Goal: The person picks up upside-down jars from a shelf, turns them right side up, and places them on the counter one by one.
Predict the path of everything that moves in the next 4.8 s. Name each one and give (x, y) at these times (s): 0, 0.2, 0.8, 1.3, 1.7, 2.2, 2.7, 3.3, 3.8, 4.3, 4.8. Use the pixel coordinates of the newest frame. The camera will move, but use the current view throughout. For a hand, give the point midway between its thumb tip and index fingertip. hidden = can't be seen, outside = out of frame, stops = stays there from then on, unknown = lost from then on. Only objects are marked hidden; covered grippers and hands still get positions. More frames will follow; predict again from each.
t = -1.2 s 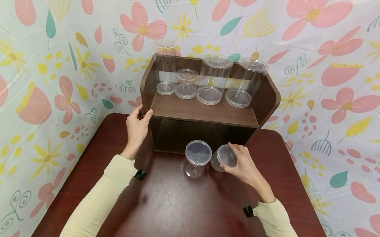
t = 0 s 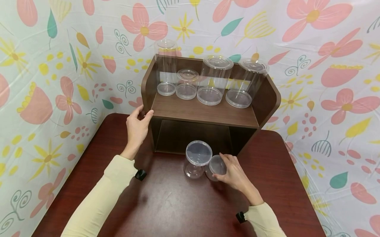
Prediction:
right hand: (223, 165) (222, 165) (225, 161) (239, 143) (250, 121) (268, 81) (266, 68) (257, 64) (256, 65) (257, 66) (261, 75)

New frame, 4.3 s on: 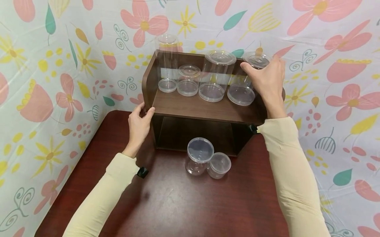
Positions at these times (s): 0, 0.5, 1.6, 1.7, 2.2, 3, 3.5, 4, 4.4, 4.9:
large wide clear plastic jar: (249, 80) (253, 85) (259, 107) (260, 108) (255, 119) (241, 130) (229, 135) (221, 139) (213, 142) (208, 143)
left hand: (157, 105) (158, 106) (158, 106) (158, 106) (158, 106) (151, 110) (173, 123) (189, 137) (194, 143) (197, 146)
right hand: (260, 61) (265, 71) (288, 93) (290, 96) (291, 109) (277, 123) (259, 131) (251, 135) (244, 137) (238, 139)

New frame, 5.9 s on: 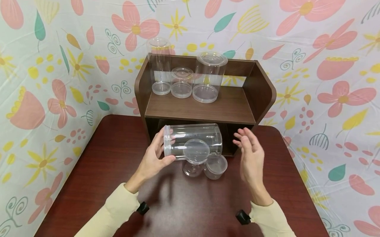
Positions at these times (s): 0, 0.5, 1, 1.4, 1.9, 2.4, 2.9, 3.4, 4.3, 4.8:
large wide clear plastic jar: (192, 142) (176, 136) (165, 134) (160, 134) (156, 134) (158, 140) (162, 148) (167, 153) (170, 157) (170, 157)
left hand: (178, 140) (160, 133) (149, 130) (147, 129) (148, 128) (155, 134) (162, 142) (170, 146) (177, 150) (178, 151)
right hand: (250, 132) (274, 118) (263, 113) (262, 115) stops

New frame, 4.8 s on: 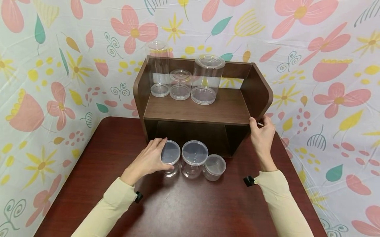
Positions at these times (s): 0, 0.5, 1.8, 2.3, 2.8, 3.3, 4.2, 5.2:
left hand: (176, 152) (177, 152) (173, 134) (170, 98) (152, 54) (154, 42) (160, 44) (158, 41)

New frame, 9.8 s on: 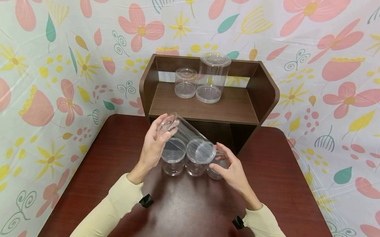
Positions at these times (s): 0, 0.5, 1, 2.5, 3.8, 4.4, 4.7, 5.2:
tall narrow clear plastic jar: (187, 137) (191, 140) (193, 143) (226, 139) (265, 139) (271, 140) (268, 142) (257, 152)
left hand: (176, 123) (176, 127) (178, 129) (152, 119) (152, 106) (157, 106) stops
right hand: (220, 154) (215, 154) (215, 156) (254, 144) (297, 134) (297, 134) (289, 135) (273, 144)

